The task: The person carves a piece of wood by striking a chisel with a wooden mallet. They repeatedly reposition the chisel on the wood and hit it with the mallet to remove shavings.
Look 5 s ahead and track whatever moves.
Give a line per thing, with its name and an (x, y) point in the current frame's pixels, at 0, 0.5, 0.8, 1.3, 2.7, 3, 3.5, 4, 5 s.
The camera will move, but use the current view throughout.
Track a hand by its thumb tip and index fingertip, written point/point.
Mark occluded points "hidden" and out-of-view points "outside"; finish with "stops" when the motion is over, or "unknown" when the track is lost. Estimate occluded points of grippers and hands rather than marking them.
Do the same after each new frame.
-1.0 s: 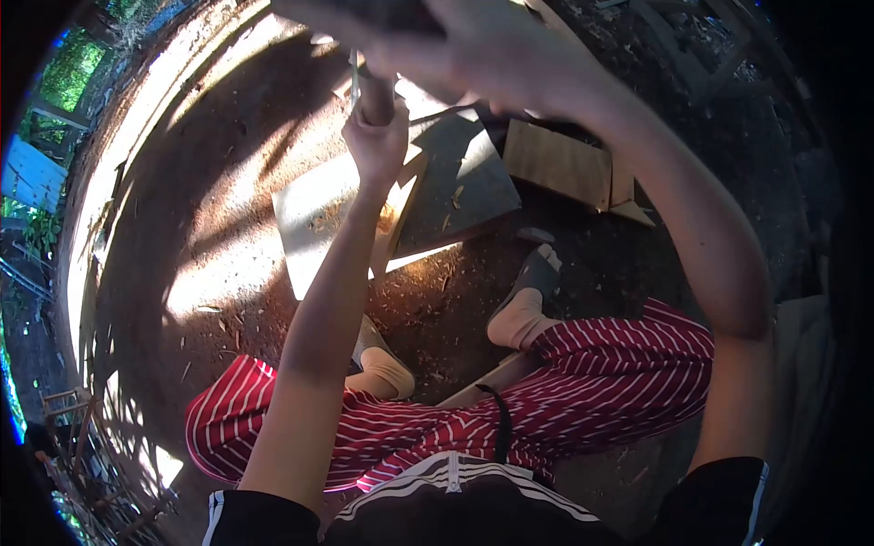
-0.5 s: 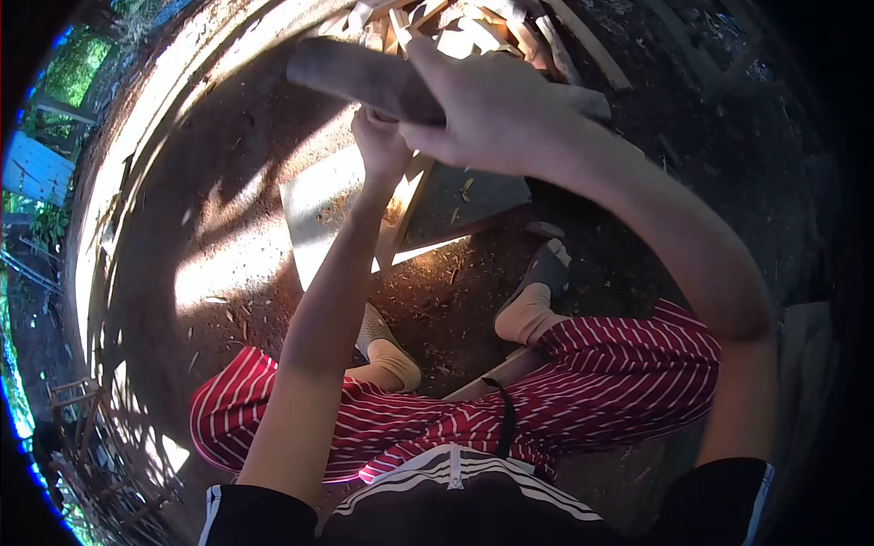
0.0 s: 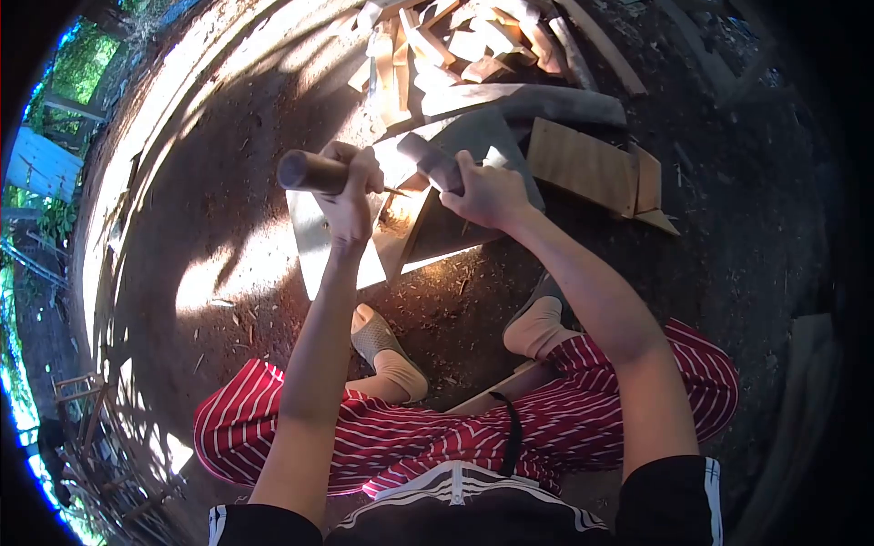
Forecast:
wooden-handled chisel: (325, 175) (325, 135) (338, 123) (384, 122) (371, 132) (416, 112) (404, 139) (324, 182) (341, 114)
dark wooden block mallet: (434, 162) (438, 162) (436, 163) (442, 167) (353, 86) (418, 19) (414, 94) (432, 159) (433, 161)
left hand: (368, 151)/(356, 161) (367, 114)/(358, 126) (376, 104)/(366, 116) (411, 114)/(399, 121) (405, 114)/(394, 116) (437, 119)/(423, 108) (425, 125)/(416, 122) (368, 162)/(360, 165) (379, 107)/(369, 116)
right hand: (447, 190)/(469, 159) (446, 202)/(471, 167) (446, 202)/(471, 169) (449, 199)/(474, 171) (377, 123)/(396, 40) (364, 91)/(405, 37) (441, 152)/(475, 95) (440, 193)/(464, 156) (443, 199)/(467, 176)

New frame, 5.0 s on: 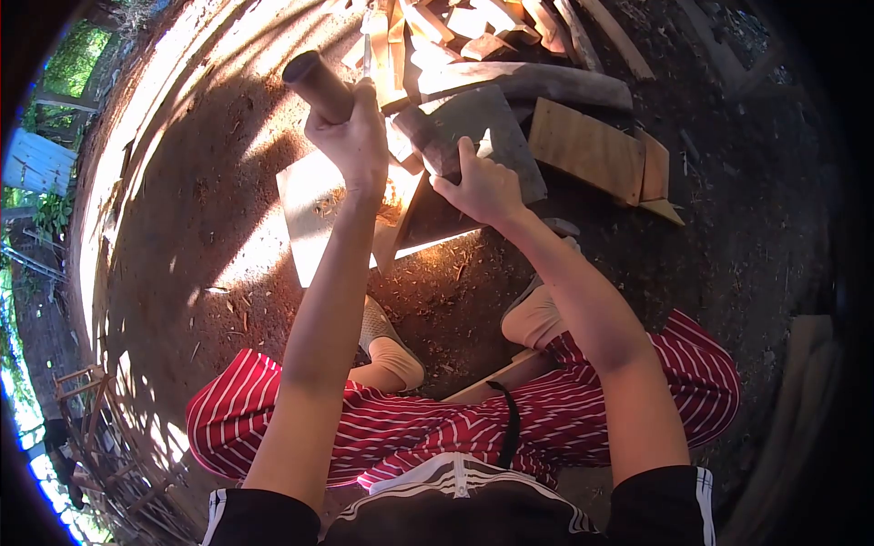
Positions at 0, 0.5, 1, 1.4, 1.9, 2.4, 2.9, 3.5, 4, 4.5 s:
wooden-handled chisel: (328, 94) (333, 93) (360, 94) (356, 88) (354, 87) (342, 90) (346, 96) (348, 109) (360, 112) (355, 93)
dark wooden block mallet: (429, 142) (428, 142) (432, 144) (431, 143) (432, 146) (430, 144) (429, 144) outside (345, 59) hidden
left hand: (368, 86)/(357, 95) (371, 85)/(361, 97) (396, 90)/(389, 102) (392, 85)/(383, 100) (391, 87)/(383, 96) (387, 87)/(379, 98) (385, 90)/(374, 102) (384, 97)/(369, 107) (392, 98)/(376, 102) (391, 94)/(380, 108)
right hand: (439, 182)/(466, 158) (440, 183)/(466, 157) (440, 183)/(466, 158) (439, 183)/(466, 158) (439, 185)/(466, 158) (439, 185)/(467, 160) (438, 184)/(465, 161) (355, 89)/(393, 28) (358, 109)/(396, 42) (317, 101)/(375, 64)

